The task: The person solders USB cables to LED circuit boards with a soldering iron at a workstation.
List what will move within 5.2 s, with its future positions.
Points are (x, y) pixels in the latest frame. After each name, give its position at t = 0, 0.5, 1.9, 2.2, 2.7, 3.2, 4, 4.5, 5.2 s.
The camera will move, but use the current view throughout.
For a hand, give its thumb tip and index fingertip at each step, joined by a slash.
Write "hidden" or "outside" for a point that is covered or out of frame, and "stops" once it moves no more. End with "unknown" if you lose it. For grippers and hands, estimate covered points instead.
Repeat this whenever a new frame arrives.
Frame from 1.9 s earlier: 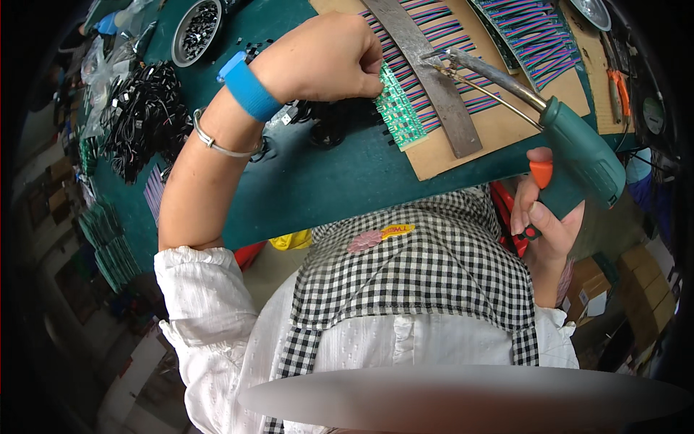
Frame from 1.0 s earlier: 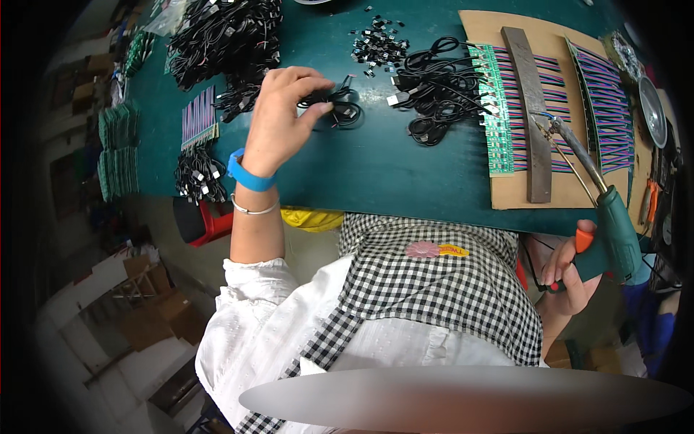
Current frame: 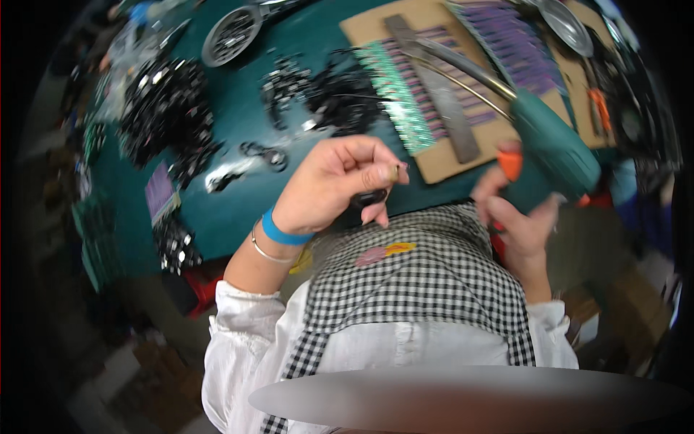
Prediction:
green soldering gun: (544, 143) (520, 139) (536, 134) (535, 138) (525, 131) (541, 156) (541, 188) (540, 185) (551, 183)
coiled black USB cable: (369, 199) (426, 195) (408, 178) (396, 171) (399, 175) (365, 102) (379, 101) stops
left hand: (389, 164)/(395, 174) (451, 200)/(447, 194) (440, 175)/(439, 169) (433, 170)/(433, 163) (434, 174)/(434, 168) (395, 109)/(388, 110) stops
right hand: (489, 198)/(500, 139) (454, 191)/(481, 130) (458, 170)/(484, 125) (455, 170)/(489, 121) (457, 170)/(481, 120) (496, 191)/(503, 146) (505, 227)/(512, 195) (503, 224)/(511, 203) (515, 228)/(520, 183)

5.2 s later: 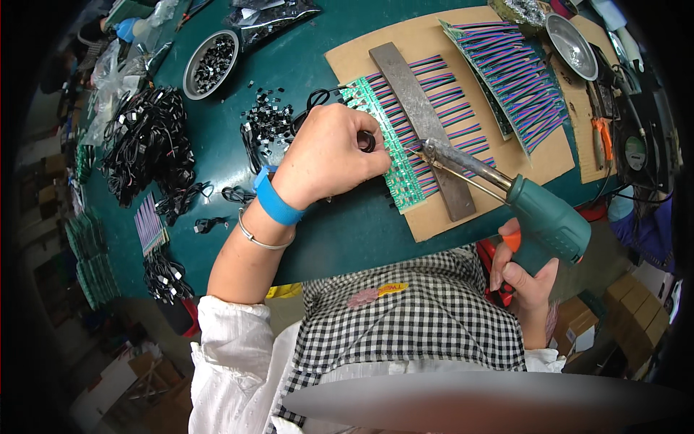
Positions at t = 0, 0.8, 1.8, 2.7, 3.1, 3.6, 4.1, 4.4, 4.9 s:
green soldering gun: (544, 217) (534, 224) (545, 222) (540, 220) (537, 220) (536, 221) (579, 209) (646, 191) (636, 145)
coiled black USB cable: (365, 141) (362, 147) (365, 144) (364, 144) (364, 142) (363, 141) (365, 139) (351, 146) (348, 146)
right hand: (506, 267)/(512, 218) (500, 267)/(508, 228) (504, 266)/(512, 229) (501, 269)/(509, 224) (497, 266)/(505, 226) (495, 269)/(506, 227) (542, 259)/(540, 208) (621, 208)/(616, 164) (605, 152)/(607, 138)

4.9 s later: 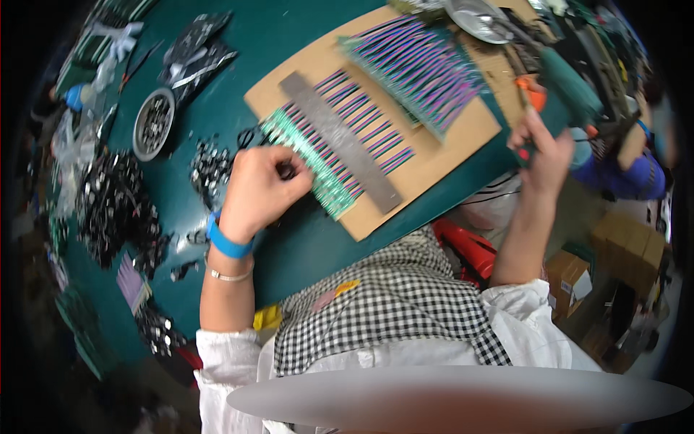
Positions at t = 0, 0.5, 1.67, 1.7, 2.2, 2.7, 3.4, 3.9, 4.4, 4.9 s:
green soldering gun: (564, 92) (509, 204) (490, 191) (491, 191) (529, 202) (505, 188) (443, 152) (447, 183) (489, 157) (490, 196)
coiled black USB cable: (285, 170) (296, 185) (302, 180) (304, 180) (302, 175) (281, 207) (281, 207) (281, 207) hidden hidden
coiled black USB cable: (205, 190) (205, 190) (205, 190) (205, 190) (205, 190) (205, 190) (277, 239) (345, 239) (292, 196) (293, 182)
left hand: (307, 174)/(299, 173) (314, 180)/(305, 181) (316, 176)/(304, 179) (316, 176)/(304, 179) (314, 178)/(304, 175) (201, 234)/(197, 223) (308, 226)/(296, 196) (369, 230)/(366, 221) (316, 182)/(312, 180) (318, 175)/(310, 173)
right hand: (531, 109)/(532, 96) (478, 255)/(478, 208) (461, 250)/(453, 203) (462, 251)/(453, 203) (477, 246)/(493, 186) (466, 247)/(469, 183) (395, 228)/(395, 167) (374, 222)/(380, 180) (411, 204)/(435, 153) (462, 255)/(457, 206)

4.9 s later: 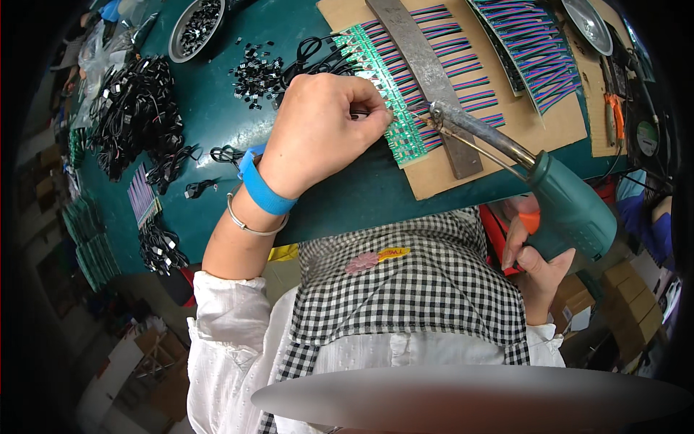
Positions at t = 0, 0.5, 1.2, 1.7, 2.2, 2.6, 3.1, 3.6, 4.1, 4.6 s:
green soldering gun: (566, 201) (553, 190) (564, 192) (557, 187) (563, 187) (567, 188) (574, 192) (584, 185) (583, 191) (560, 203)
coiled black USB cable: (359, 113) (365, 107) (366, 106) (367, 102) (365, 101) (360, 113) (370, 122) (365, 125) stops
left hand: (386, 112)/(376, 108) (388, 113)/(378, 106) (380, 112)/(376, 108) (380, 109)/(375, 103) (378, 109)/(373, 103) (383, 117)/(373, 108) (393, 120)/(396, 110) (398, 116)/(399, 112) (383, 126)/(385, 118) (384, 121)/(383, 114)
right hand: (522, 253)/(527, 195) (513, 237)/(519, 200) (522, 242)/(525, 189) (517, 233)/(524, 193) (523, 238)/(529, 183) (528, 239)/(533, 185) (533, 241)/(537, 189) (544, 238)/(544, 182) (547, 243)/(545, 188) (522, 248)/(527, 197)

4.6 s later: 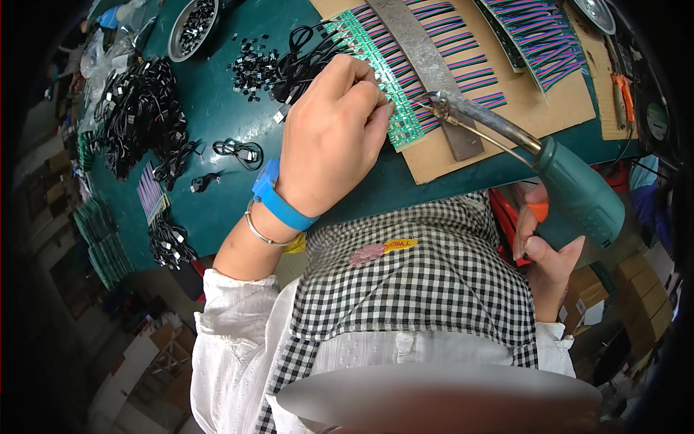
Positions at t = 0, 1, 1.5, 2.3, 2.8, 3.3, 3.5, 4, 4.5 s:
green soldering gun: (575, 190) (577, 180) (581, 177) (578, 168) (562, 128) (571, 81) (561, 86) (560, 118) (560, 98)
coiled black USB cable: (363, 108) (366, 100) (352, 109) (330, 124) stops
coiled black USB cable: (239, 152) (239, 152) (239, 152) (241, 139) (413, 188) (443, 157) (434, 147) (454, 143) (418, 152)
left hand: (384, 104)/(381, 96) (385, 101)/(378, 93) (364, 115)/(366, 103) (233, 153)/(226, 137) (442, 205)/(460, 186) (463, 163)/(464, 149) (450, 155)/(453, 136) (458, 156)/(460, 125) (455, 160)/(449, 156)
right hand: (534, 239)/(540, 184) (529, 234)/(535, 181) (535, 233)/(535, 169) (534, 228)/(537, 160) (476, 203)/(510, 112) (469, 144)/(506, 65) (467, 156)/(507, 76) (483, 137)/(504, 121) (496, 139)/(514, 84)

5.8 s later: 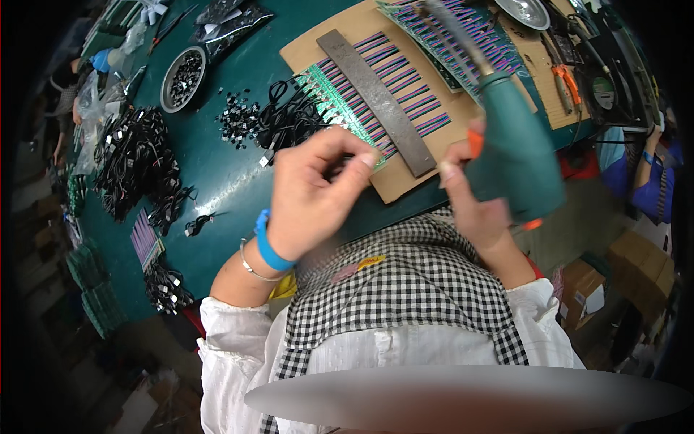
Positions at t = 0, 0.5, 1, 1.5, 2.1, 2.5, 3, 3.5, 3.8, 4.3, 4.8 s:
green soldering gun: (514, 146) (539, 178) (512, 187) (525, 179) (525, 184) (519, 190) (520, 190) (534, 176) (546, 171) (543, 153) (487, 139)
coiled black USB cable: (336, 168) (333, 150) (330, 142) (336, 142) (333, 150) (342, 160) (346, 163) (347, 159) (333, 164) (307, 173) (307, 173)
coiled black USB cable: (198, 225) (198, 225) (198, 225) (198, 225) (198, 225) (198, 225) (198, 225) (198, 225) (198, 225) (204, 220) (335, 204)
left hand: (374, 160)/(372, 159) (350, 149)/(347, 149) (350, 142)/(344, 141) (348, 143)/(342, 141) (351, 148)/(344, 147) (356, 153)/(346, 153) (354, 152)/(348, 152) (359, 152)/(350, 154) (347, 168)/(336, 147) (208, 214)/(200, 205) (340, 205)/(346, 212)
right hand: (448, 168)/(464, 124) (507, 233)/(506, 173) (484, 235)/(485, 193) (492, 230)/(493, 187) (495, 238)/(496, 185) (488, 243)/(489, 198) (486, 244)/(489, 199) (499, 233)/(502, 177) (510, 228)/(507, 168) (512, 212)/(504, 151) (425, 215)/(437, 145)

